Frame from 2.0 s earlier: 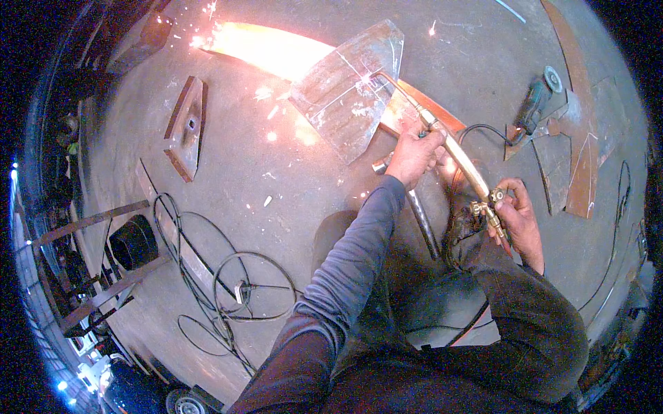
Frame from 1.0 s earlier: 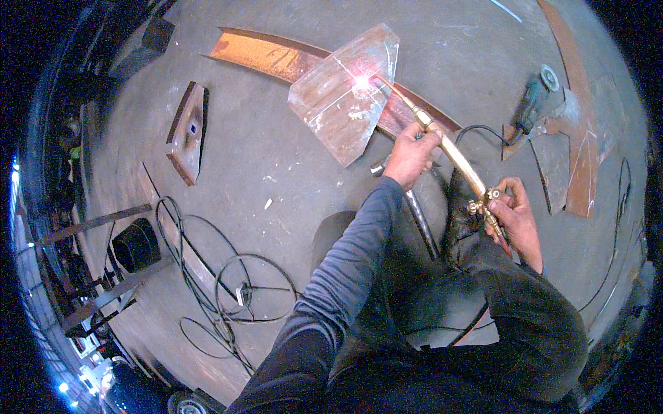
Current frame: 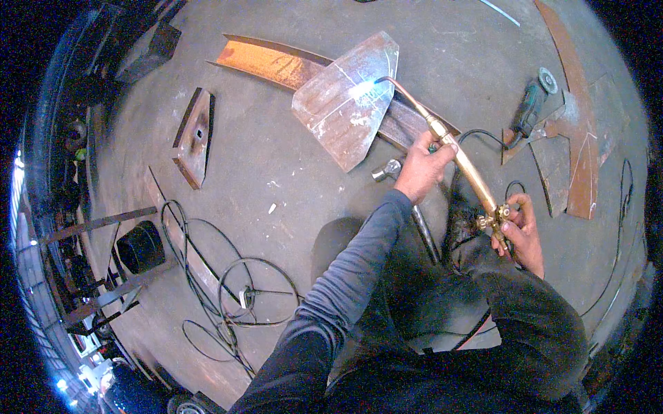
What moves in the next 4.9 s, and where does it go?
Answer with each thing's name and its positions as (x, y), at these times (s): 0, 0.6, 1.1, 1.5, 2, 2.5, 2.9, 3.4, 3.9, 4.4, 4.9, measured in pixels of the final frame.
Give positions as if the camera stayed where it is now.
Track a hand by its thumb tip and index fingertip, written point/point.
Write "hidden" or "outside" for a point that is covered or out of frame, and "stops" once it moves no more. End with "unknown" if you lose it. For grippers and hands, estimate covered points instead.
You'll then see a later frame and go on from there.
brass gas cutting torch: (463, 162) (465, 167) (464, 164) (466, 160) (479, 131) (479, 130) (470, 156) stops
small green lighter: (433, 148) (437, 151) (436, 146) (438, 142) (486, 198) (486, 197) (440, 138) stops
left hand: (455, 146)/(450, 141) (455, 146)/(453, 148) (453, 142)/(452, 143) (459, 141)/(457, 143) (501, 209)/(496, 210) (501, 208)/(495, 209) (464, 141)/(461, 139) stops

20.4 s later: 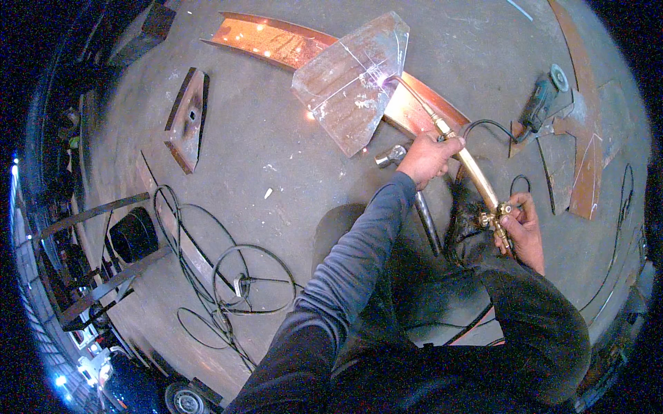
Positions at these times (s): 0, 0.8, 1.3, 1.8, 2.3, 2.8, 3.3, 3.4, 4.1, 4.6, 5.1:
brass gas cutting torch: (466, 157) (466, 157) (466, 158) (466, 157) (465, 157) (467, 159) (493, 117) (503, 109) (507, 56) (485, 117) (476, 110)
small green lighter: (440, 138) (440, 138) (440, 138) (440, 138) (440, 138) (442, 138) (406, 128) (369, 124) (465, 127) hidden hidden
left hand: (462, 143)/(457, 150) (462, 138)/(457, 150) (462, 140)/(456, 151) (462, 141)/(456, 152) (461, 142)/(456, 147) (465, 142)/(458, 148) (427, 131)/(423, 127) (388, 123)/(386, 122) (494, 125)/(495, 113) (465, 96)/(469, 102) (454, 88)/(456, 96)
right hand: (503, 217)/(509, 204) (504, 216)/(509, 203) (503, 217)/(509, 203) (502, 218)/(510, 205) (504, 217)/(507, 201) (502, 220)/(509, 202) (514, 212)/(520, 179) (521, 206)/(529, 172) (578, 194)/(581, 138) (546, 200)/(549, 152) (544, 169)/(550, 150)

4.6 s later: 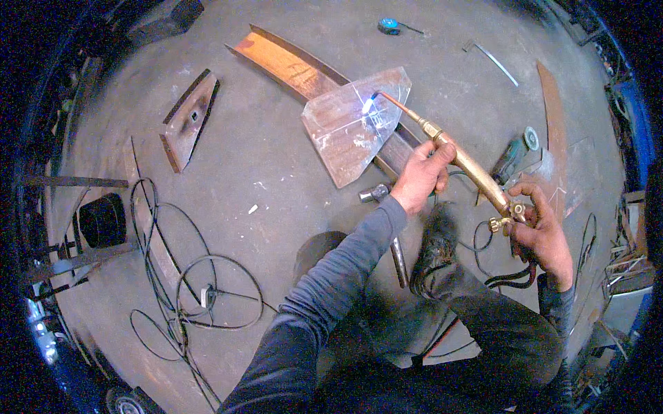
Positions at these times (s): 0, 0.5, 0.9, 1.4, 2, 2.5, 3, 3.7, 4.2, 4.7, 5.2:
brass gas cutting torch: (465, 164) (458, 157) (460, 163) (458, 174) (454, 166) stops
left hand: (452, 146)/(453, 152) (444, 139)/(443, 146) (452, 146)/(449, 148) (447, 153)/(445, 160) (439, 147)/(438, 155) stops
right hand: (509, 228)/(513, 192) (508, 203)/(514, 190) (507, 212)/(512, 202) (497, 220)/(506, 208) (498, 208)/(504, 197) (496, 207)/(502, 196) (495, 207)/(501, 195) stops

